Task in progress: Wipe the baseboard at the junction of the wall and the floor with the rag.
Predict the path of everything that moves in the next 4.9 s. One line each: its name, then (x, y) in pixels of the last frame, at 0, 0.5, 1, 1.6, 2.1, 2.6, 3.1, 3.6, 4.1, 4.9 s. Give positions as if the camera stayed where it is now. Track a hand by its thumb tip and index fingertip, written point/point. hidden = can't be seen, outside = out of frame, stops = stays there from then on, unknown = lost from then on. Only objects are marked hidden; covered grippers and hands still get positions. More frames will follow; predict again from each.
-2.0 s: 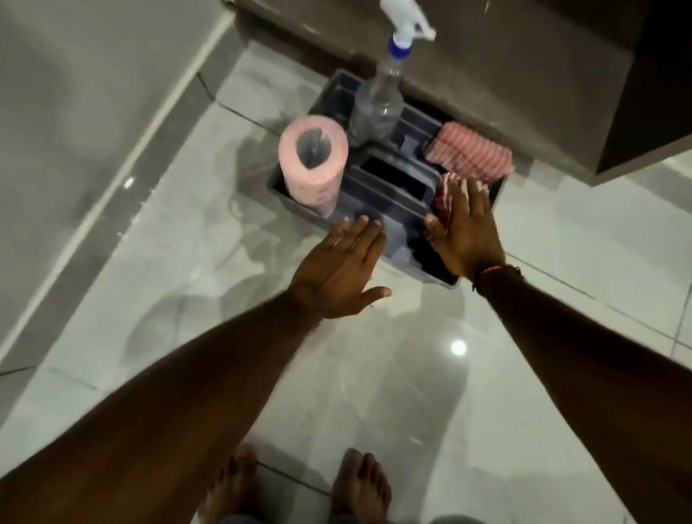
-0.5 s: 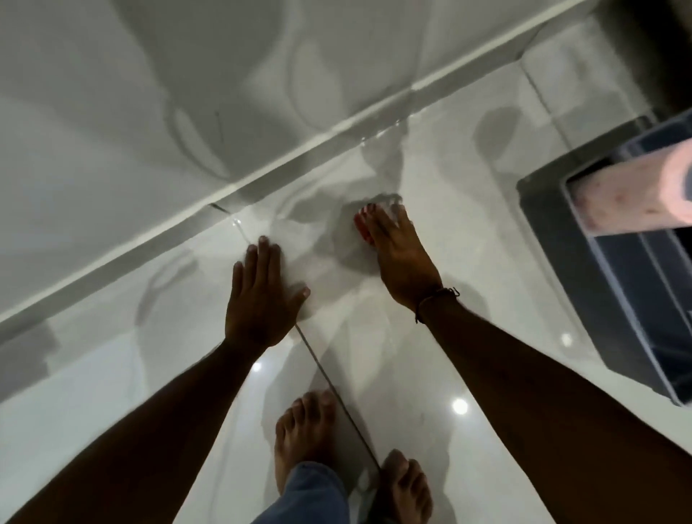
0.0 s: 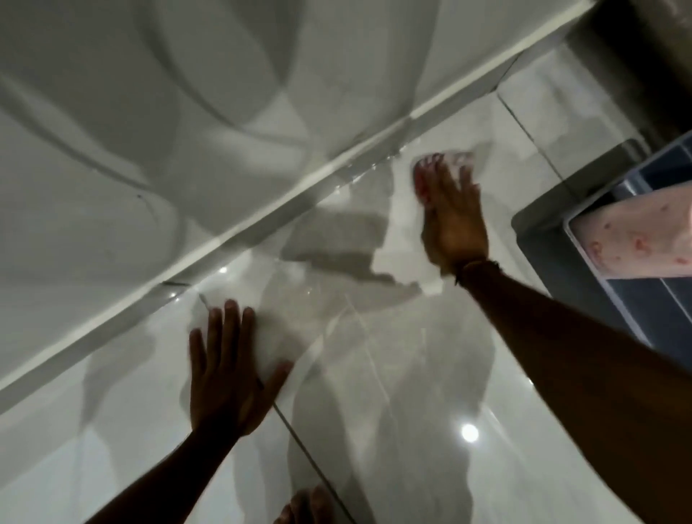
red and white rag: (443, 179) (378, 185) (304, 233) (353, 206) (498, 115) (277, 248) (271, 257) (445, 142) (367, 189) (268, 255)
left hand: (284, 361)/(241, 311) (285, 360)/(244, 311) (286, 360)/(238, 310) (285, 358)/(233, 310) (285, 356)/(234, 307) (286, 359)/(236, 310) (283, 360)/(228, 312) (282, 357)/(221, 310) stops
right hand: (435, 205)/(429, 164) (368, 210)/(363, 174) (305, 269)/(285, 226) (350, 240)/(331, 210) (477, 133)/(478, 115) (269, 284)/(252, 247) (265, 300)/(243, 260) (436, 177)/(425, 140) (356, 233)/(344, 202) (282, 291)/(243, 261)

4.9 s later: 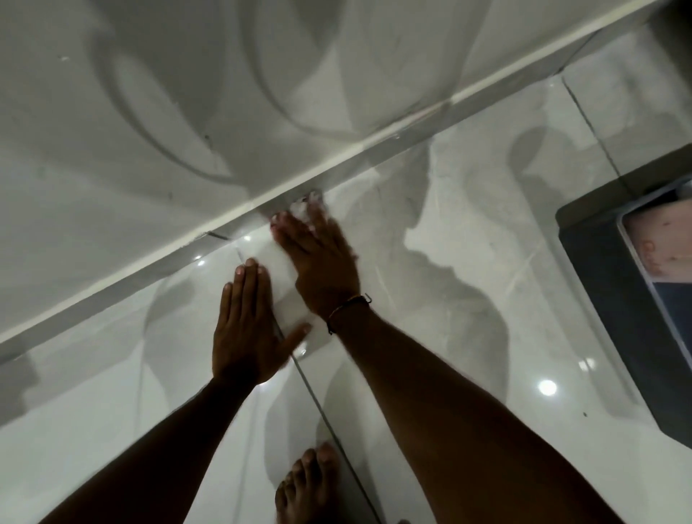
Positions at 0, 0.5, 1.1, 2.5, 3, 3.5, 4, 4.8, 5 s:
red and white rag: (306, 219) (563, 95) (290, 230) (458, 144) (273, 234) (406, 159) (558, 94) (272, 233) (285, 247)
left hand: (308, 320)/(257, 269) (307, 320)/(255, 266) (308, 324)/(256, 272) (309, 317)/(255, 262) (308, 321)/(258, 263) (308, 316)/(250, 261) (309, 317)/(250, 261) (304, 320)/(261, 266) (308, 343)/(260, 275)
right hand: (316, 255)/(282, 222) (518, 126)/(554, 78) (282, 259)/(263, 231) (435, 171)/(430, 137) (252, 269)/(250, 240) (410, 192)/(384, 167) (520, 119)/(537, 91) (247, 267)/(249, 243) (281, 270)/(267, 254)

